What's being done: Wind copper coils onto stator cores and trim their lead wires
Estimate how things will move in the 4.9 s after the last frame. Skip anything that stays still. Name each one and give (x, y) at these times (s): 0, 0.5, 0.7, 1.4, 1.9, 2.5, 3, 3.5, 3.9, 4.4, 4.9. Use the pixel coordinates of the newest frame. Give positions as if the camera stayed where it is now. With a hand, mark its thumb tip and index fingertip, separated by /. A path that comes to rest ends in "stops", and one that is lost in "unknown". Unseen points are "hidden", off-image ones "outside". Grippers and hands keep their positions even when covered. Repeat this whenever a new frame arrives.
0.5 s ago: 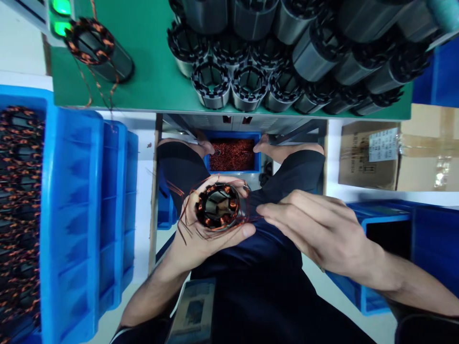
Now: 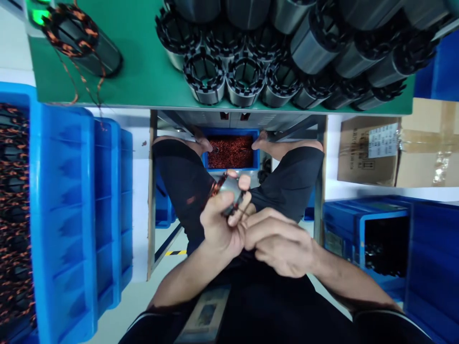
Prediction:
copper-wound stator core: (228, 194) (236, 206) (226, 192) (230, 188) (238, 219) (231, 232) (237, 220) (239, 229) (243, 217) (241, 230) (263, 209)
left hand: (230, 183)/(231, 178) (260, 227)/(234, 183) (221, 200)/(237, 174) (234, 196)/(238, 173) (270, 239)/(252, 181) (259, 238)/(239, 211) (277, 237)/(248, 200) (266, 234)/(250, 208) (251, 210)/(249, 204) (266, 237)/(256, 211) (239, 237)/(243, 239)
right hand: (254, 262)/(252, 266) (261, 221)/(271, 211) (260, 226)/(274, 218) (254, 235)/(282, 246) (281, 189)/(266, 200) (280, 196)/(284, 198) (276, 218)/(267, 223) (275, 229)/(268, 225) (274, 207)/(241, 178) (259, 218)/(251, 216) (269, 221)/(282, 227)

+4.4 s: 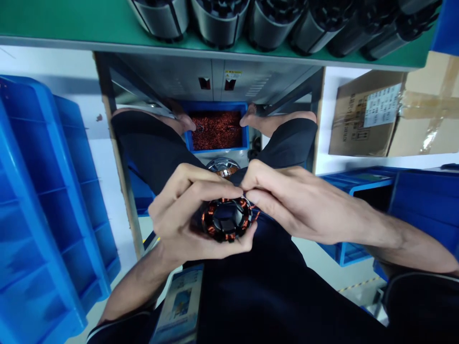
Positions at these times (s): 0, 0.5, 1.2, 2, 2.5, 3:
copper-wound stator core: (227, 217) (253, 190) (252, 211) (190, 196) (189, 190) (188, 181)
left hand: (257, 221)/(244, 194) (225, 225)/(232, 224) (259, 222)/(277, 204) (174, 173)/(205, 185) unknown
right hand: (248, 201)/(239, 200) (261, 203)/(274, 208) (308, 211)/(291, 187) unknown

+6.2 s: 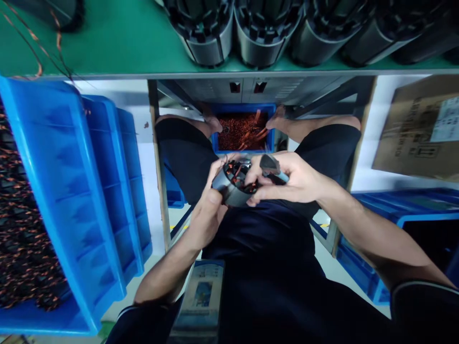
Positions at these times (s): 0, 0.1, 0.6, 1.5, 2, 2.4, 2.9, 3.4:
copper-wound stator core: (235, 183) (238, 189) (239, 189) (245, 193) (249, 201) (245, 192) (241, 190) (243, 194)
wire cutters with light blue handles: (273, 170) (282, 182) (286, 199) (284, 189) (277, 196) (272, 180) (280, 193) (282, 199)
left hand: (211, 190)/(229, 158) (217, 194)/(244, 167) (238, 202)/(247, 167) (264, 218)/(248, 170) (228, 179)/(248, 185) (225, 169)/(243, 175) (243, 191)/(245, 170) (247, 200)/(248, 172)
right hand: (252, 203)/(248, 186) (257, 213)/(255, 197) (290, 203)/(257, 175) (288, 193)/(257, 157) (282, 196)/(249, 168) (277, 186)/(243, 162) (283, 195)/(254, 166) (286, 196)/(249, 175)

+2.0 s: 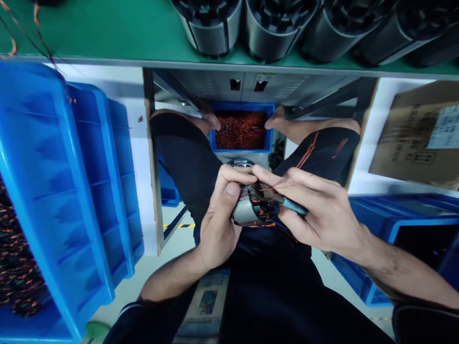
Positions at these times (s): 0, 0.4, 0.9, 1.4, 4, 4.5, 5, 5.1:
copper-wound stator core: (251, 204) (246, 195) (244, 193) (246, 198) (50, 300) hidden hidden hidden
copper-wound stator core: outside outside outside outside outside outside outside (64, 45)
wire cutters with light blue handles: (281, 200) (275, 182) (284, 197) (285, 203) hidden (208, 248) (258, 223) (284, 215)
left hand: (230, 180)/(251, 188) (227, 169)/(245, 176) (246, 194)/(248, 172) (250, 204)/(250, 174) (56, 311)/(49, 298) unknown
right hand: (285, 199)/(253, 169) (279, 189)/(246, 163) (286, 199)/(258, 168) (289, 200)/(252, 177) unknown

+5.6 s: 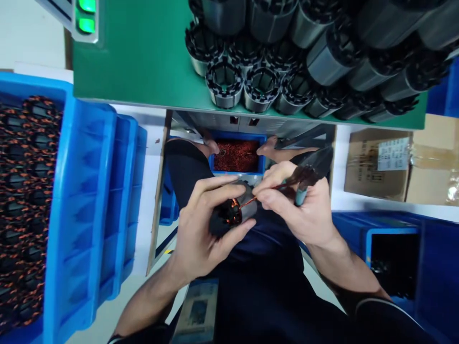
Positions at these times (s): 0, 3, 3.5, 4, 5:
copper-wound stator core: (237, 205) (226, 160) (235, 187) (235, 186) (241, 189)
wire cutters with light blue handles: (304, 180) (240, 156) (266, 193) (268, 203) (271, 196)
left hand: (252, 220)/(243, 191) (236, 164)/(222, 159) (222, 194)/(239, 176) (235, 197)/(231, 178) (255, 213)/(230, 185)
right hand: (250, 193)/(249, 197) (228, 157)/(233, 164) (247, 214)/(252, 204) (258, 211)/(243, 192) (268, 198)/(250, 173)

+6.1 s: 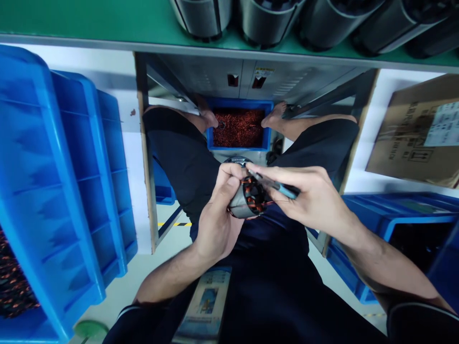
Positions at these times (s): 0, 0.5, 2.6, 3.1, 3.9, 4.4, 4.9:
copper-wound stator core: (247, 197) (235, 181) hidden (200, 249) outside outside (53, 321)
wire cutters with light blue handles: (274, 184) (291, 195) (284, 182) (250, 236) (130, 284) (177, 201) (167, 202)
left hand: (238, 174)/(239, 181) (244, 191)/(227, 178) unknown
right hand: (270, 186)/(246, 167) (256, 204)/(249, 179) (259, 202)/(247, 186) (211, 282)/(236, 258) (102, 324)/(140, 276) (165, 226)/(189, 206) (157, 226)/(180, 207)

